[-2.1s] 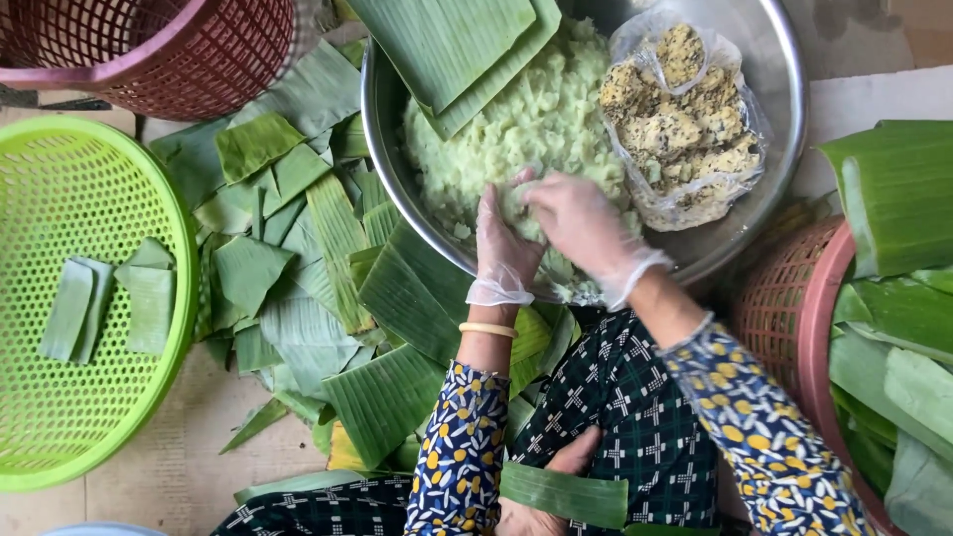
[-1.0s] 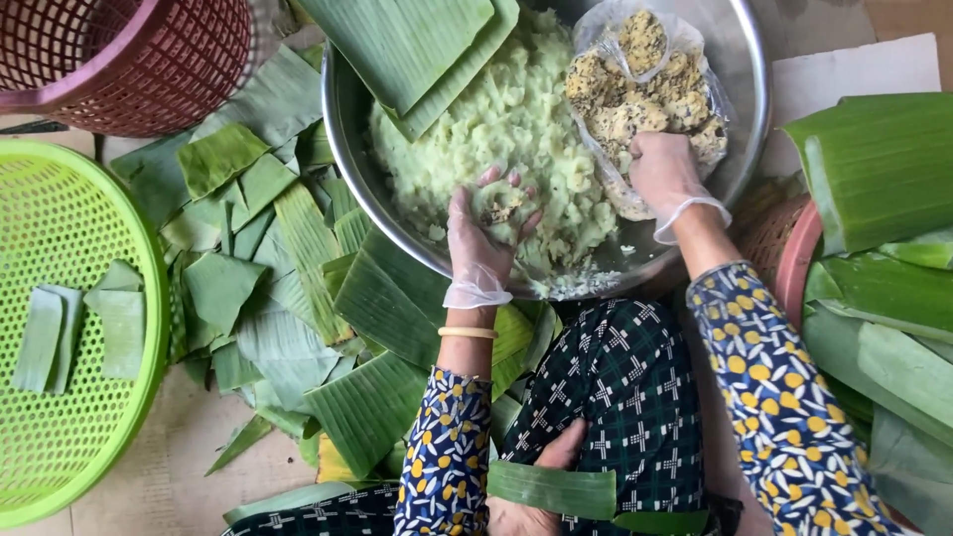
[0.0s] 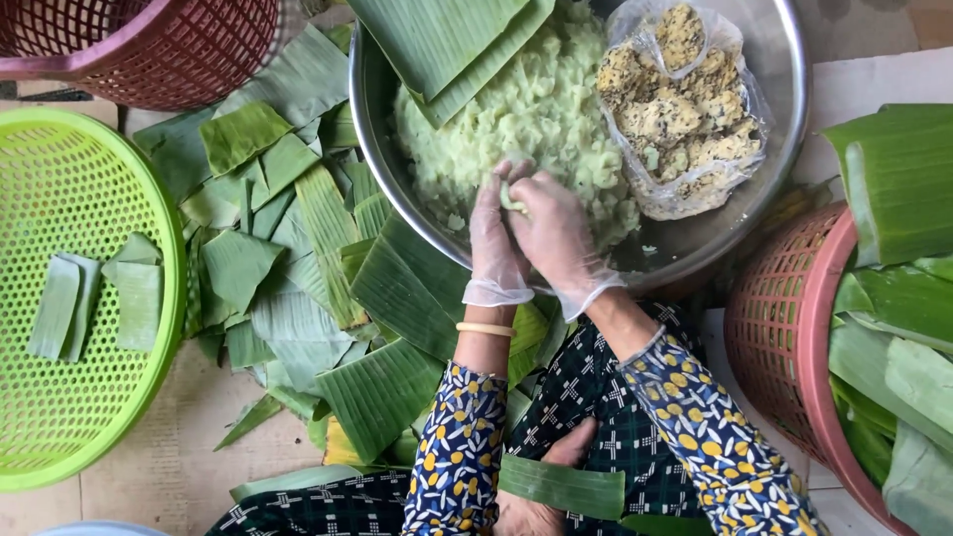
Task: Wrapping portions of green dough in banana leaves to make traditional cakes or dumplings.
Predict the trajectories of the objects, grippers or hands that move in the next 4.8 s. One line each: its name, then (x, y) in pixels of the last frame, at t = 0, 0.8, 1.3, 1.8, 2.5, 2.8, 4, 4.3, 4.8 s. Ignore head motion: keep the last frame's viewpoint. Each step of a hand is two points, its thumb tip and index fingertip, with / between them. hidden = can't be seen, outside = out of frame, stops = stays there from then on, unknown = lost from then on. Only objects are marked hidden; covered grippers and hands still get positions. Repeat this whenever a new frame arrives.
green dough portion: (512, 198) (532, 208) (534, 221) (483, 300) (449, 348) (400, 365) (394, 339) (372, 348) (351, 338)
dark green banana leaf sheet: (408, 283) (408, 283) (408, 283) (408, 283) (377, 276) (373, 348) (401, 296) (378, 302) (379, 309)
left hand: (497, 172)/(505, 157) (506, 167)/(536, 173) (524, 177)/(529, 177) (420, 306)/(427, 250) (346, 304)/(319, 291) (319, 342)/(325, 313) (347, 312)/(387, 299) (311, 312)/(362, 306) (295, 317)/(340, 318)
right hand: (509, 208)/(509, 197) (533, 210)/(522, 192) (553, 197)/(546, 190) (478, 313)/(480, 265) (436, 331)/(425, 313) (400, 358)/(381, 319) (392, 354)/(387, 316) (394, 385)/(376, 339) (472, 286)/(464, 268)

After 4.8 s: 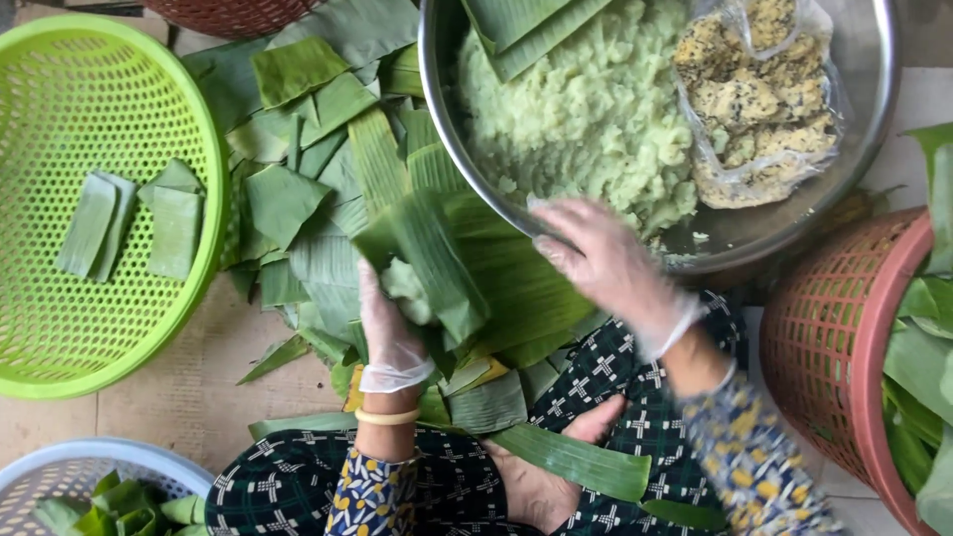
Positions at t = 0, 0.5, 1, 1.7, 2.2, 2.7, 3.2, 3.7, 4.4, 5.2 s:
green dough portion: (407, 289) (444, 287) (443, 279) hidden hidden hidden hidden hidden hidden hidden
dark green banana leaf sheet: (432, 265) (463, 265) (436, 247) (443, 276) (436, 311) (426, 327) outside hidden hidden hidden
ribbed banana leaf sheet: (365, 350) (365, 350) (365, 350) (365, 350) (365, 350) (365, 350) (400, 345) (470, 289) (486, 283) (460, 281)
left hand: (355, 262)/(397, 268) (387, 245)/(428, 243) (398, 252)/(436, 250) (427, 259)/(425, 253) (389, 256)/(413, 265) (361, 282)/(397, 303) outside (445, 287)/(424, 238) (451, 274)/(423, 235) (406, 262)/(389, 227)
right hand: (541, 248)/(534, 229) (618, 270)/(617, 259) (452, 297)/(440, 262) (449, 304)/(456, 337) (432, 335)/(437, 305) (428, 344)/(436, 329) (445, 318)/(431, 276) (535, 203)/(521, 182) (580, 215)/(557, 199) (600, 221)/(577, 204)

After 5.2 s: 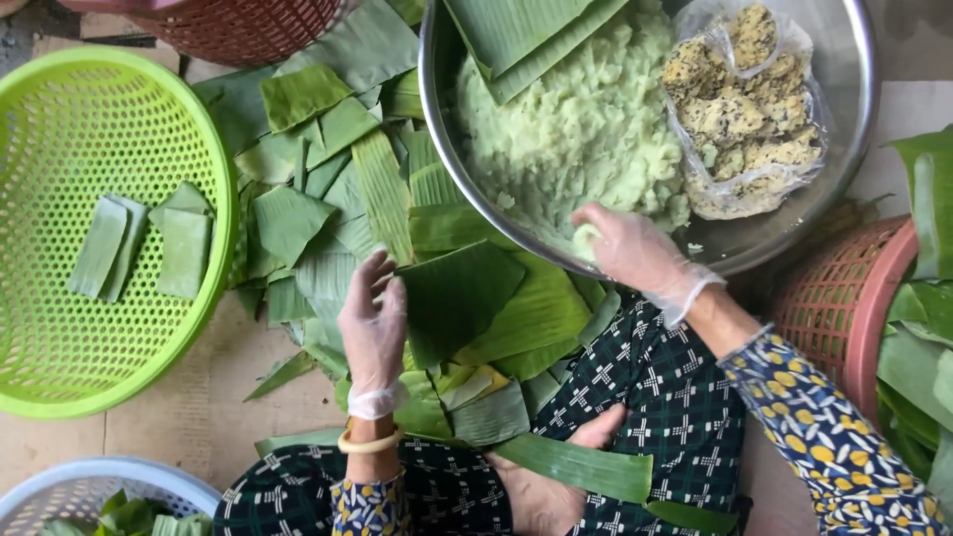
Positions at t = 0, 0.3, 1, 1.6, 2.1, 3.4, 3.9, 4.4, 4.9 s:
green dough portion: (587, 241) (584, 268) (552, 201) (564, 193) (568, 199) (558, 178) (566, 180) stops
left hand: (400, 282)/(383, 248) (396, 284)/(387, 253) (553, 175)/(544, 143) (563, 172)/(561, 155) (565, 157)/(574, 142) (559, 158)/(553, 141) (538, 148)/(559, 142) (534, 152)/(557, 139) (545, 149)/(563, 136)
right hand: (590, 240)/(568, 223) (570, 272)/(567, 258) (546, 219)/(545, 186) (601, 161)/(596, 143) (580, 196)/(572, 175) (694, 127)/(680, 129) (721, 123)/(696, 119) (692, 129)/(684, 131) (691, 128)/(686, 137)

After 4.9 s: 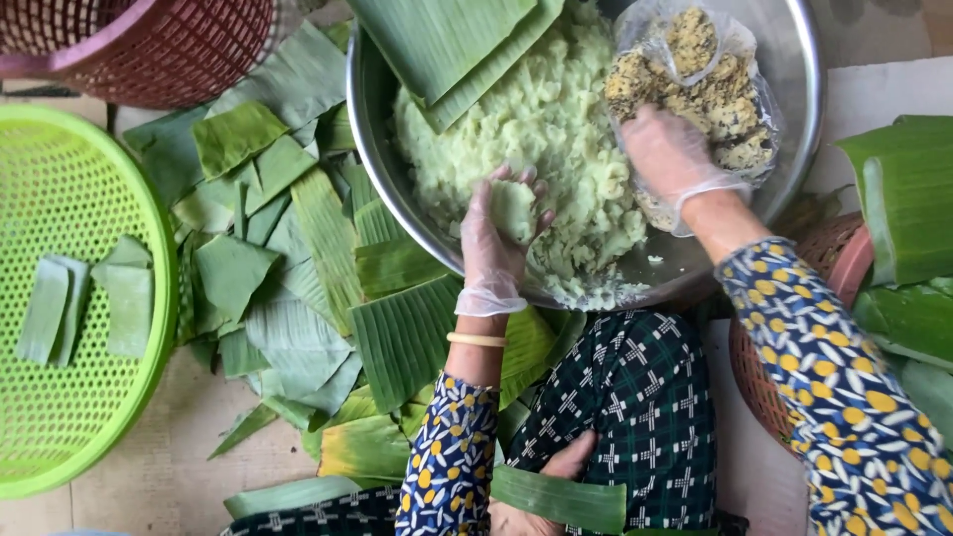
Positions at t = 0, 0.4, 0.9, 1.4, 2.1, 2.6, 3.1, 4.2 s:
green dough portion: (512, 210) (514, 207) (501, 210) (495, 207) (489, 228) (518, 220) (524, 235) (502, 275)
pinch of yellow filling: hidden (609, 158) (507, 212) (500, 217) (488, 231) hidden hidden hidden
left hand: (484, 179)/(503, 162) (511, 190)/(506, 161) (469, 180)/(502, 159) (480, 189)/(481, 167) (448, 203)/(483, 171) (489, 196)/(494, 177) (502, 189)/(504, 184) (478, 209)/(506, 177)
right hand: (642, 133)/(640, 142) (608, 175)/(585, 140) (512, 209)/(505, 209) (488, 219)/(493, 169) (500, 223)/(488, 187) (513, 230)/(499, 210) (525, 224)/(520, 218) (489, 273)/(483, 241)

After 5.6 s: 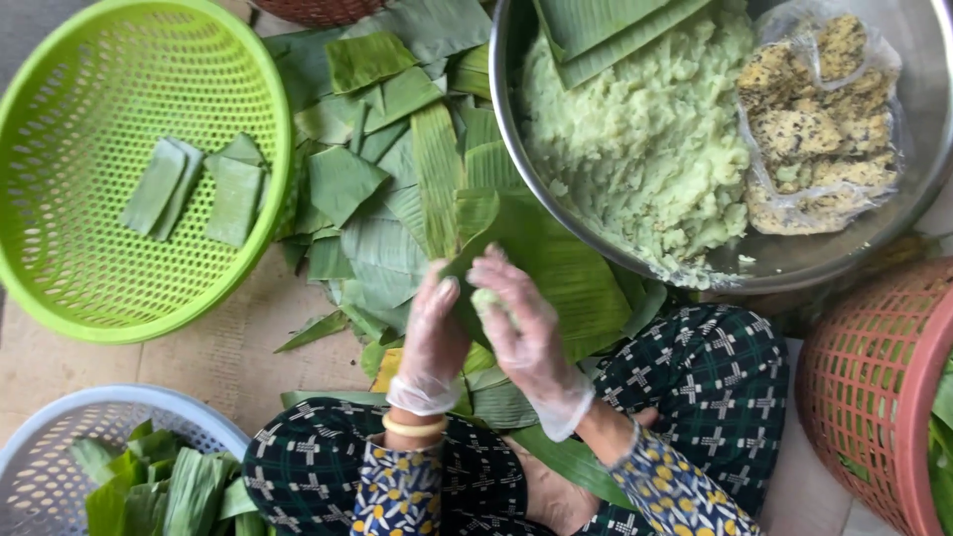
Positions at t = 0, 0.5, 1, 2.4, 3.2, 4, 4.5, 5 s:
ribbed banana leaf sheet: (491, 268) (477, 272) (481, 286) (508, 363) (445, 276) (501, 286) (494, 327) (487, 334)
green dough portion: (488, 304) (463, 293) (474, 291) hidden (429, 280) hidden hidden hidden
left hand: (447, 283)/(451, 267) (428, 258)/(455, 257) (438, 256)/(480, 276) (520, 314)/(511, 304) (387, 246)/(424, 253) (490, 276)/(472, 237) (450, 260)/(479, 294) (452, 285)/(474, 313)
right hand: (482, 301)/(474, 269) (480, 306)/(462, 261) (502, 304)/(485, 275) (630, 223)/(611, 185) (477, 340)/(443, 297) (476, 283)/(488, 276) (478, 312)/(472, 298) (478, 360)/(479, 317)

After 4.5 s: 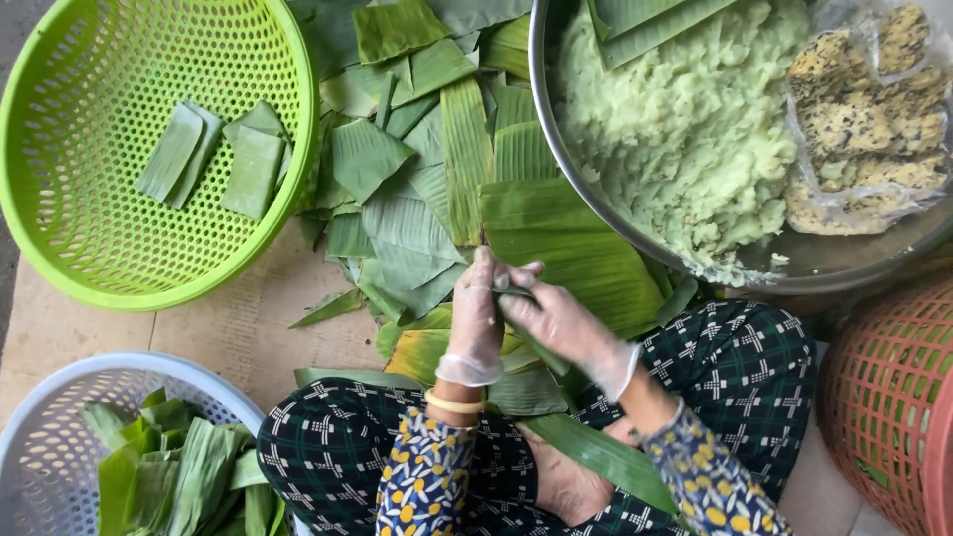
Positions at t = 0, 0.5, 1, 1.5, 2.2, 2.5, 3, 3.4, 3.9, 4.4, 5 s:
ribbed banana leaf sheet: (521, 313) (513, 318) outside hidden hidden hidden hidden hidden hidden hidden hidden
small angular banana leaf piece: (366, 158) (366, 158) (366, 158) (375, 141) (484, 294) (521, 254) (548, 234) stops
yellow-edged banana leaf piece: (418, 354) (418, 354) (418, 354) (418, 354) (418, 354) (418, 354) (463, 294) (463, 256) (369, 183) stops
yellowed banana leaf piece: hidden hidden (464, 341) (464, 341) (464, 341) (464, 341) (464, 341) (464, 341) (500, 307) (511, 316) (453, 141)
pale banana leaf piece: hidden hidden hidden hidden hidden hidden (506, 346) (506, 346) (506, 346) (506, 346) (501, 282)
left hand: (480, 241)/(506, 278) (480, 267)/(501, 298) outside (366, 150)/(318, 131) (461, 273)/(458, 257) (441, 275)/(444, 269) (459, 288)/(451, 279) (426, 273)/(423, 244) (475, 283)/(471, 268) (492, 310)/(490, 295) (436, 266)/(447, 260)
right hand: (504, 296)/(497, 283) (500, 345)/(503, 302) (509, 359)/(493, 334) (528, 337)/(520, 336) (514, 284)/(512, 266) (560, 251)/(569, 229) (533, 285)/(539, 237) (557, 259)/(553, 231) (598, 456)/(554, 378) (546, 299)/(540, 287) (554, 340)/(551, 326)

